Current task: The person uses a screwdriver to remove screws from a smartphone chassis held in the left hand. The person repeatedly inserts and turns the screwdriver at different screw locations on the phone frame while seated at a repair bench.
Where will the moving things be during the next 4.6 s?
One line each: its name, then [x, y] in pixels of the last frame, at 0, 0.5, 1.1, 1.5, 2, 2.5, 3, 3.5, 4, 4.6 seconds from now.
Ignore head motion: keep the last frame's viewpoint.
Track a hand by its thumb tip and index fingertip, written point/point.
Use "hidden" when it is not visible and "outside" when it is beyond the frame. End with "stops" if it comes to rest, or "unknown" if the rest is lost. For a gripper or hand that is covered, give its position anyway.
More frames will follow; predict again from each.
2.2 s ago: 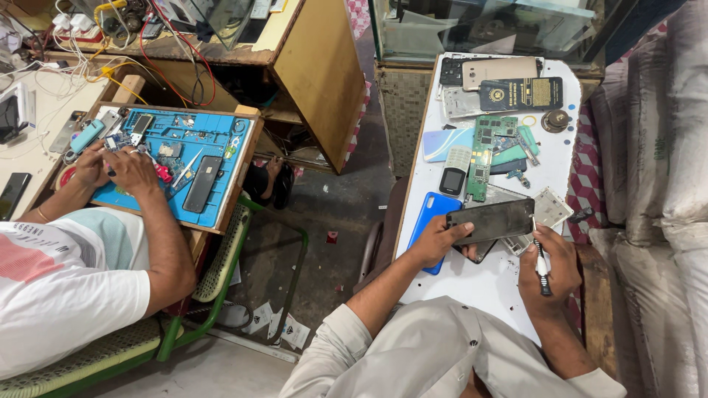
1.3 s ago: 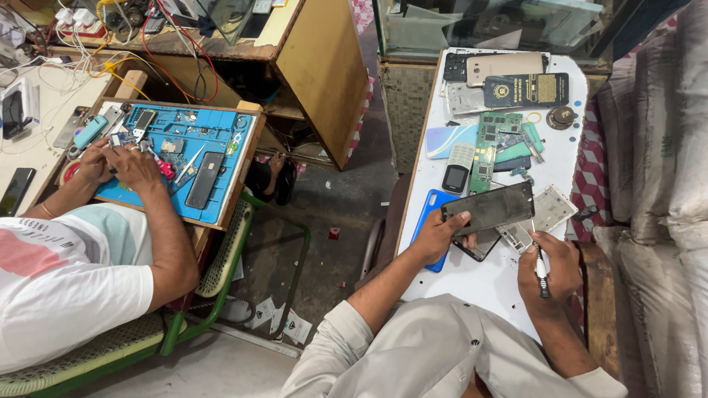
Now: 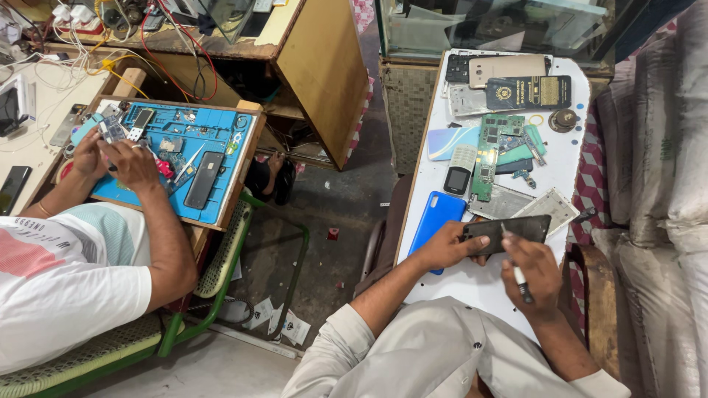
white and black screwdriver: [518, 272] [531, 265] [508, 277] [516, 276] [522, 274] [515, 277] [513, 277] [514, 275] [532, 267] [535, 265]
right hand: [509, 256]/[510, 240] [515, 252]/[517, 237] [504, 260]/[502, 246] [507, 259]/[505, 246] [510, 260]/[508, 246] [505, 263]/[502, 248] [502, 262]/[500, 249] [507, 260]/[505, 246] [521, 252]/[522, 237] [525, 250]/[527, 236]

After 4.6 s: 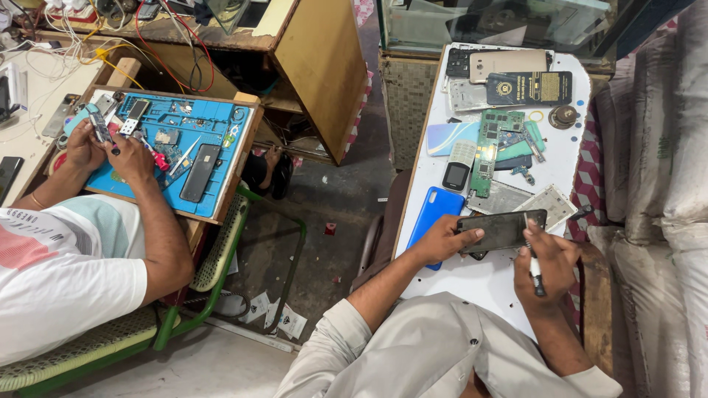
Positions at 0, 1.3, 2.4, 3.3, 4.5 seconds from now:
dark smartphone chassis: [501, 231] [493, 214] [494, 211] [498, 220] [500, 220]
white and black screwdriver: [533, 262] [520, 270] [518, 273] [547, 255] [521, 266]
left hand: [482, 232]/[478, 244] [472, 218]/[474, 225] [473, 218]/[473, 227] [481, 229]/[477, 237] [481, 224]/[481, 230]
right hand: [523, 247]/[526, 232] [514, 253]/[513, 241] [510, 256]/[508, 243] [538, 238]/[542, 225] [504, 251]/[506, 247]

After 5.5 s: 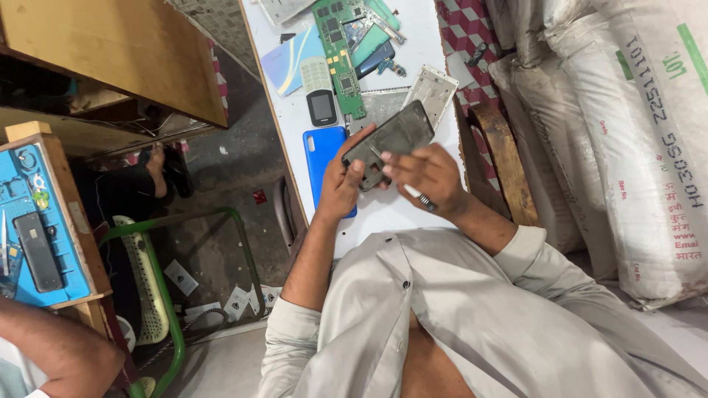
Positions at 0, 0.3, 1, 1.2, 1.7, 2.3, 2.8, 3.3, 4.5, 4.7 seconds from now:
dark smartphone chassis: [388, 145] [392, 141] [388, 154] [389, 154] stops
white and black screwdriver: [409, 188] [418, 175] [407, 197] [409, 199] [404, 215] [412, 201] [404, 210] [417, 195] [405, 210] [418, 190]
right hand: [401, 173]/[392, 164] [404, 163]/[398, 152] [390, 184]/[382, 178] [391, 187]/[385, 183] [389, 197]/[382, 190] [394, 188]/[387, 181] [389, 193]/[382, 186] [396, 184]/[392, 175] [389, 190]/[385, 183] [395, 180]/[391, 171]

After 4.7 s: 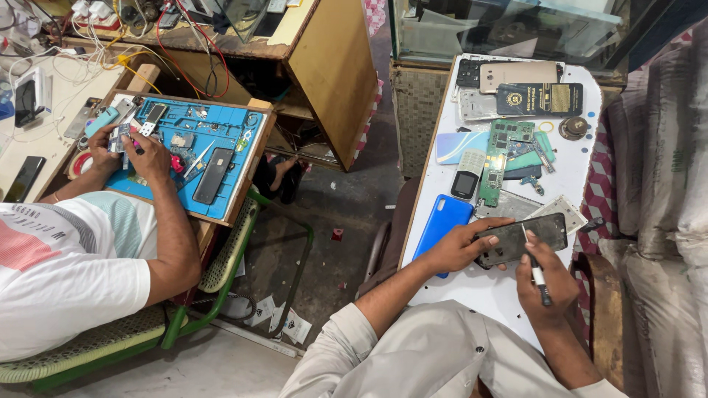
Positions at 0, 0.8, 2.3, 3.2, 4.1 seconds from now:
white and black screwdriver: [537, 272] [518, 284] [540, 275] [536, 273] [521, 281]

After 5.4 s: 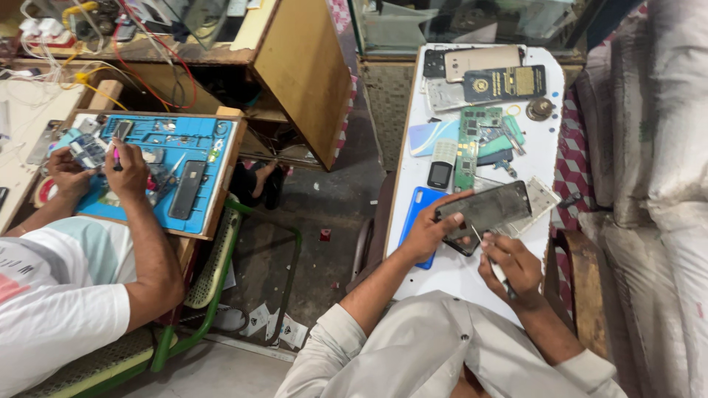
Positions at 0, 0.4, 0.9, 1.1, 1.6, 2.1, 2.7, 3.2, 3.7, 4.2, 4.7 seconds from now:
white and black screwdriver: [496, 268] [514, 257] [530, 251] [537, 251] [547, 242] [539, 250] [544, 251] [540, 253] stops
left hand: [462, 217]/[470, 194] [459, 206]/[468, 189] [463, 202]/[472, 189] [464, 201]/[474, 189] [472, 208]/[479, 197] [474, 221]/[484, 207] [470, 225]/[481, 209] [462, 217]/[475, 204] stops
right hand: [492, 249]/[494, 240] [503, 241]/[508, 232] [517, 237]/[521, 226] [525, 234]/[531, 225] [538, 227]/[543, 219] [525, 236]/[527, 224] [537, 235]/[541, 224] [531, 238]/[535, 227] stops

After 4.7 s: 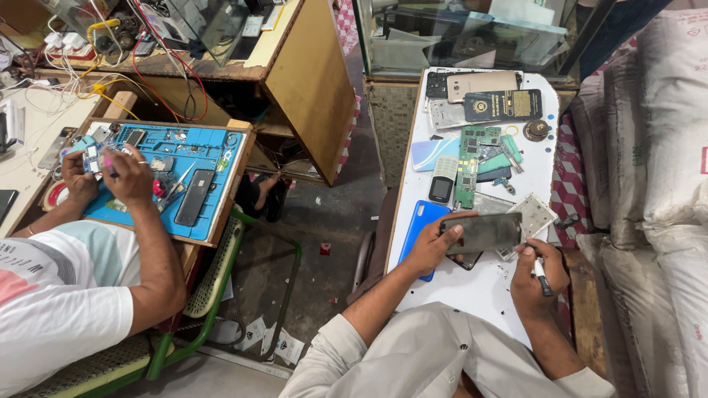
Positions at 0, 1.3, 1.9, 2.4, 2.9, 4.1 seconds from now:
dark smartphone chassis: [481, 233] [477, 223] [480, 218] [482, 216] [480, 212] [483, 220]
white and black screwdriver: [538, 266] [537, 272] [539, 259] [535, 258] [527, 263] [512, 260]
left hand: [461, 226]/[473, 217] [458, 221]/[470, 210] [462, 217]/[467, 206] [462, 213]/[468, 204] [458, 212]/[466, 202] [466, 236]/[473, 225]
right hand: [528, 248]/[529, 240] [528, 252]/[526, 245] [528, 243]/[529, 238] [528, 240]/[529, 233] [516, 245]/[516, 241] [501, 250]/[503, 234]

